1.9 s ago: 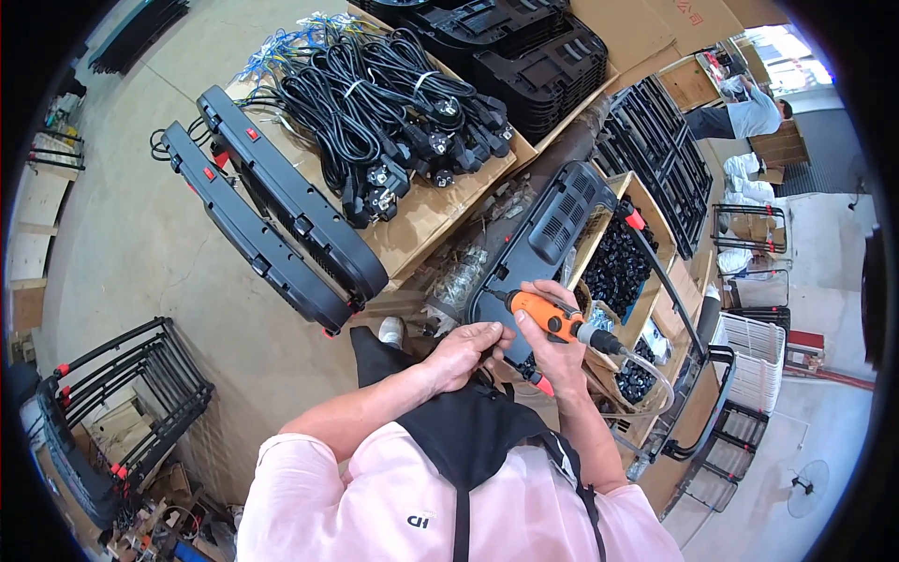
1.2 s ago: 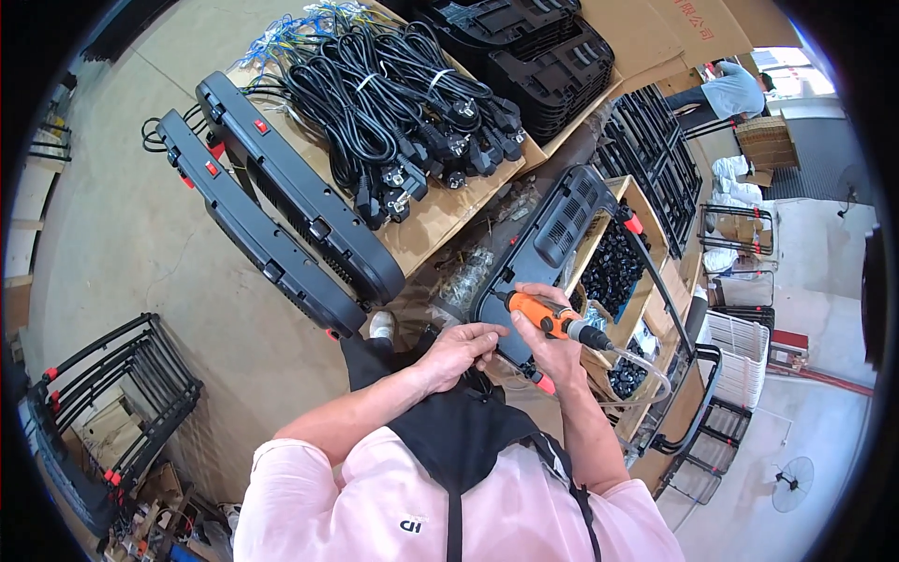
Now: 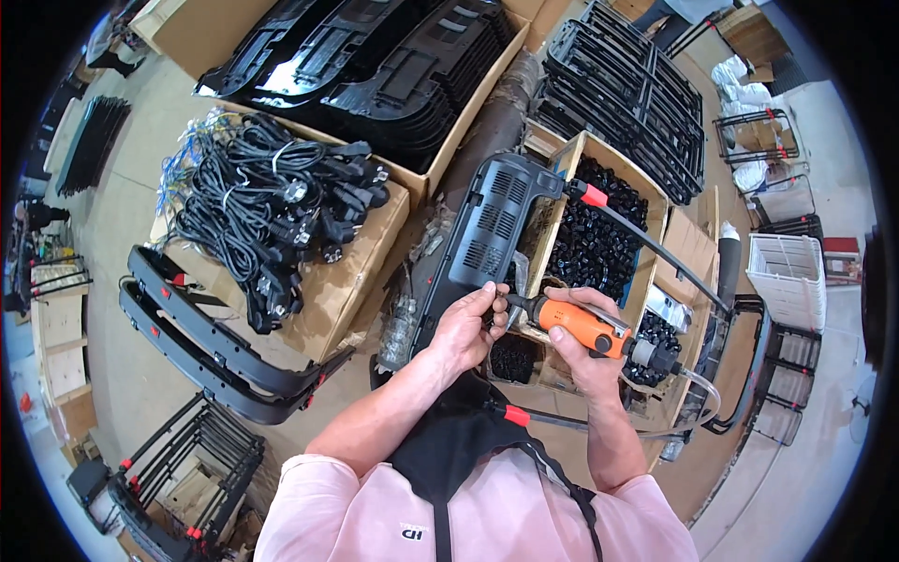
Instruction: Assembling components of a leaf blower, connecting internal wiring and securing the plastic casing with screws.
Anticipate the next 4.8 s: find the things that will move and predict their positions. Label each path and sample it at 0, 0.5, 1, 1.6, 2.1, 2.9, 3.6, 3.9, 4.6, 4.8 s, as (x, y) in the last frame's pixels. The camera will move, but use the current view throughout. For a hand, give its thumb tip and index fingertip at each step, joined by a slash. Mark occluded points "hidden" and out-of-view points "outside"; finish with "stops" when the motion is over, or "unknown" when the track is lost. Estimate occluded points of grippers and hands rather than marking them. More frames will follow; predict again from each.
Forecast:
orange pneumatic screwdriver: (584, 327) (651, 218) (620, 181) (610, 170) (633, 183) (631, 201) (605, 152) (583, 143) (576, 142) (574, 139)
handful of small black screws: (490, 318) (541, 305) (541, 301) (545, 279) (543, 256) (539, 222) hidden hidden (529, 232) (531, 234)
left hand: (489, 283)/(505, 290) (533, 279)/(548, 287) (535, 277)/(551, 282) (552, 256)/(565, 256) (536, 229)/(546, 233) (535, 190)/(547, 194) (544, 205)/(558, 208) (539, 212)/(549, 217) (521, 199)/(533, 210) (523, 198)/(535, 207)
right hand: (551, 332)/(572, 293) (622, 213)/(638, 186) (597, 179)/(605, 157) (586, 176)/(589, 160) (605, 182)/(612, 157) (605, 201)/(614, 172) (579, 154)/(587, 129) (556, 151)/(562, 128) (549, 150)/(554, 136) (548, 149)/(552, 133)

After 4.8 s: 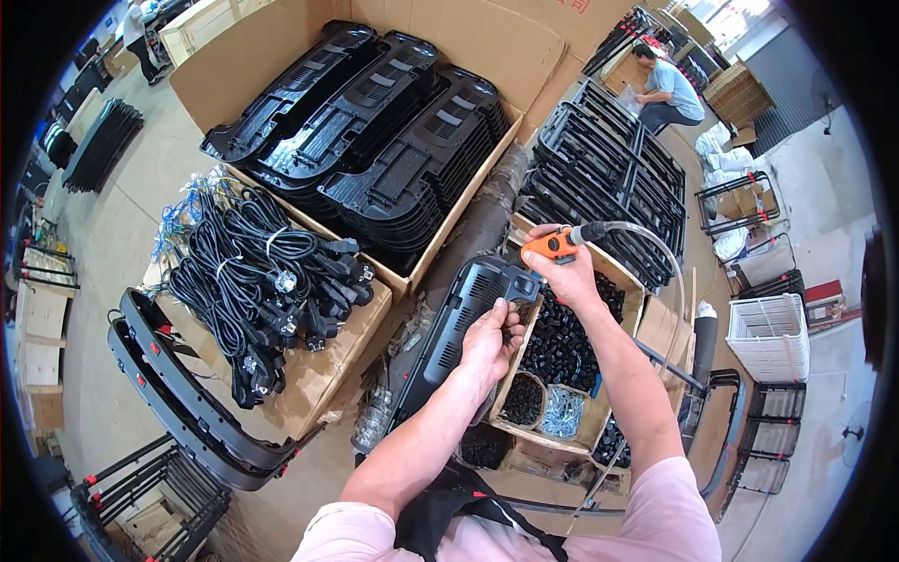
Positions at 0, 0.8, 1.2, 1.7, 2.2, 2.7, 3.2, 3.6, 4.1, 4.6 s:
orange pneumatic screwdriver: (553, 244) (554, 289) (526, 267) (505, 260) (500, 264) (551, 310) (624, 503) (642, 493) (647, 461) (607, 394)
handful of small black screws: (506, 334) (484, 313) (489, 325) (495, 377) (476, 405) (442, 421) hidden hidden hidden hidden
left hand: (500, 299)/(511, 308) (469, 285)/(484, 288) (469, 303)/(486, 304) (492, 357)/(505, 357) (471, 381)/(486, 385) (442, 398)/(460, 401) (494, 440)/(498, 446) (493, 440)/(484, 430) (535, 353)/(523, 326) (528, 341)/(519, 332)
right hand: (527, 254)/(532, 238) (521, 299)/(531, 261) (497, 279)/(507, 244) (478, 276)/(484, 253) (473, 278)/(481, 255) (516, 317)/(536, 282) (611, 496)/(632, 474) (633, 490)/(651, 470) (638, 460)/(646, 441) (597, 392)/(606, 376)

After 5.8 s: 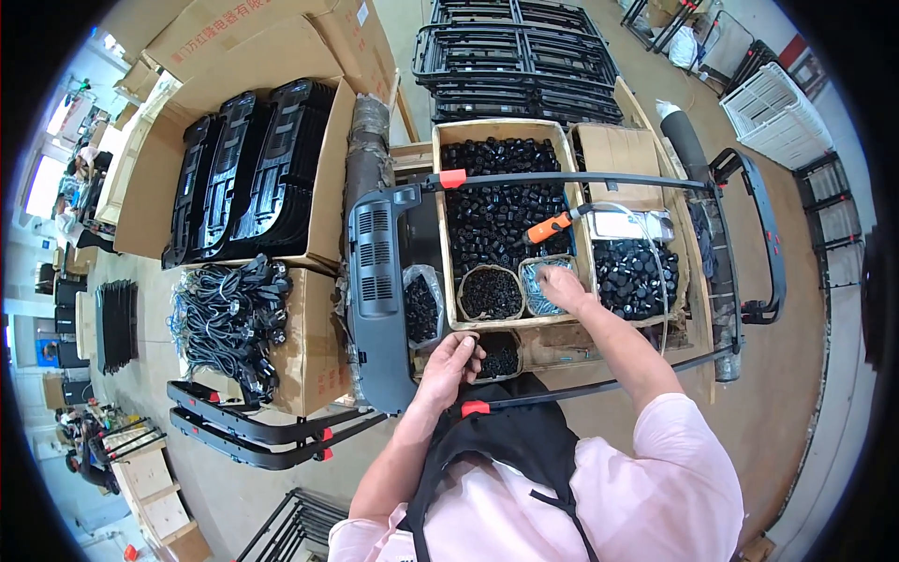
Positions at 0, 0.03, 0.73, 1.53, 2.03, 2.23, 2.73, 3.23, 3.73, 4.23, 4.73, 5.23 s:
small black plastic clamp piece: hidden hidden hidden (443, 348) (409, 357) (407, 356) (402, 354) (396, 353) (409, 350) hidden hidden hidden
left hand: (468, 338)/(475, 340) (469, 339)/(476, 340) (461, 352)/(467, 341) (442, 355)/(455, 348) (408, 358)/(424, 358) (397, 376)/(411, 374) (399, 390)/(410, 381) (389, 363)/(400, 352) (403, 348)/(423, 345) (385, 326)/(414, 323) (393, 356)/(419, 349) (419, 339)/(441, 334)
right hand: (540, 281)/(541, 277) (537, 280)/(539, 277) (513, 279)/(510, 274) (444, 341)/(443, 334) (414, 367)/(405, 353) (385, 359)/(377, 345) (370, 352)/(361, 341) (398, 346)/(395, 343) (409, 344)/(409, 339) (387, 294)/(383, 278) (357, 248)/(352, 238) (377, 249)/(366, 235)

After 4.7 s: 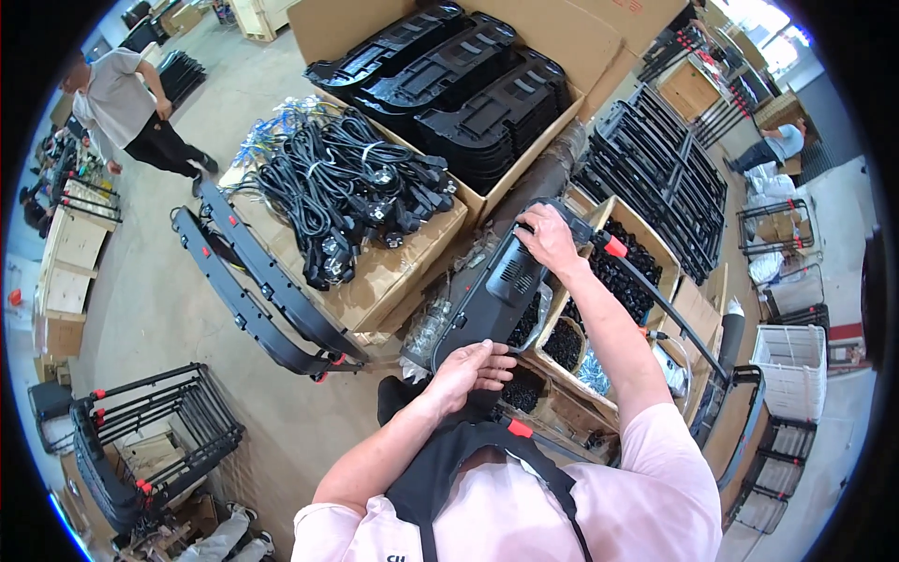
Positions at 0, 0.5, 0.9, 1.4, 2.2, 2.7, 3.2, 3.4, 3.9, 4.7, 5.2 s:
orange pneumatic screwdriver: (650, 334) (650, 334) (650, 334) (650, 334) (650, 334) (650, 334) (626, 322) (616, 309) (636, 315) (634, 329) (621, 310)
left hand: (491, 341)/(508, 350) (521, 344)/(533, 351) (521, 352)/(532, 360) (544, 364)/(551, 371) (546, 349)/(556, 354) (555, 339)/(568, 343) (562, 356)/(572, 359) (560, 351)/(569, 353) (556, 331)/(560, 335) (554, 294)/(565, 303) (547, 275)/(558, 280)
right hand: (521, 232)/(523, 221) (549, 251)/(550, 234) (568, 347)/(566, 340) (555, 359)/(546, 343) (571, 350)/(568, 344) (608, 343)/(605, 339) (615, 316)/(623, 317) (595, 307)/(607, 300) (620, 310)/(631, 299) (620, 325)/(636, 298) (608, 306)/(624, 282)

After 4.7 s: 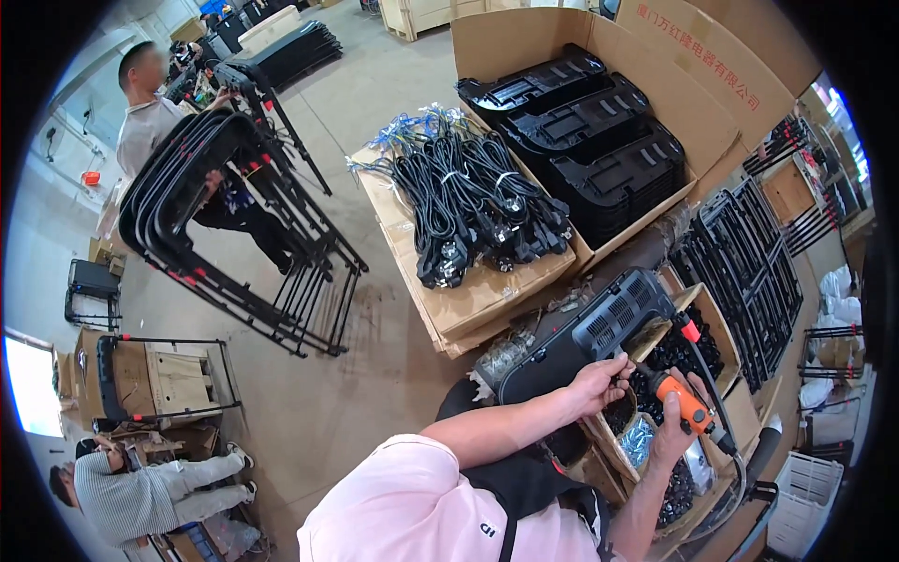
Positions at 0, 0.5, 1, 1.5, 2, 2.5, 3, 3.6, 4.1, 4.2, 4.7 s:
orange pneumatic screwdriver: (684, 403) (678, 384) (687, 363) (681, 303) (671, 289) (665, 275) (678, 311) (672, 337) (664, 313) (662, 312) (654, 288)
handful of small black screws: hidden hidden (623, 358) hidden hidden hidden (602, 341) (605, 337) hidden hidden hidden
left hand: (622, 355)/(629, 366) (621, 335)/(630, 343) (622, 329)/(638, 342) (627, 349)/(638, 354) (618, 344)/(625, 348) (612, 326)/(619, 337) (605, 314)/(616, 321) (603, 311)/(617, 318) (607, 353)/(619, 360) (604, 360)/(615, 367) (579, 365)/(591, 373)
right hand: (673, 396)/(693, 376) (668, 377)/(687, 359) (672, 353)/(691, 341) (663, 295)/(680, 283) (652, 284)/(668, 270) (645, 274)/(656, 262) (658, 304)/(675, 287) (651, 329)/(672, 311) (645, 306)/(664, 291) (643, 303)/(662, 289) (632, 286)/(642, 278)

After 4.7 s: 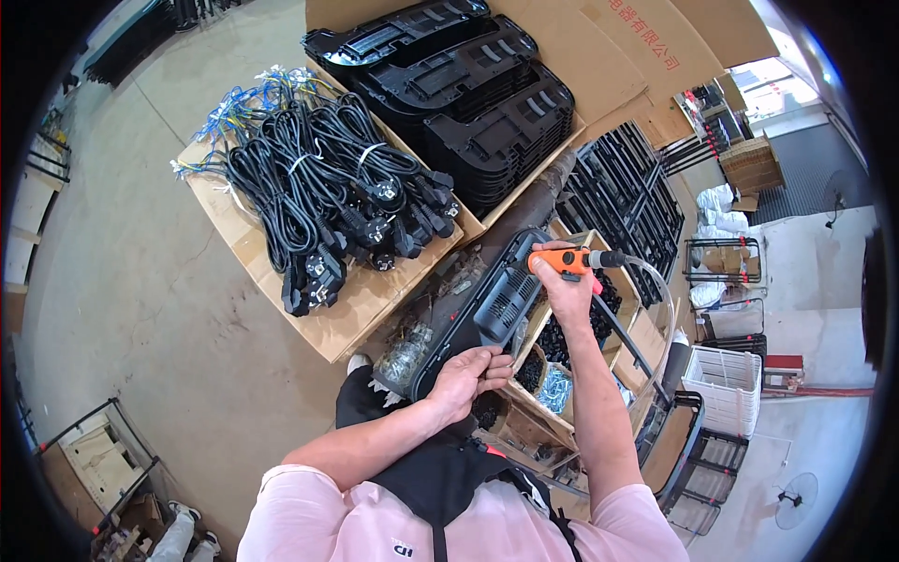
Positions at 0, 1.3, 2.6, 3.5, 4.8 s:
orange pneumatic screwdriver: (562, 261) (549, 379) (508, 355) (536, 395) (494, 392)
handful of small black screws: hidden (471, 377) hidden (447, 381) hidden
left hand: (487, 349)/(501, 352) (459, 355)/(482, 357) (472, 382)/(480, 385) (441, 358)/(458, 360) (461, 384)/(475, 384)
right hand: (536, 261)/(545, 249) (522, 383)/(540, 348) (480, 362)/(489, 332) (508, 400)/(523, 363) (464, 393)/(471, 368)

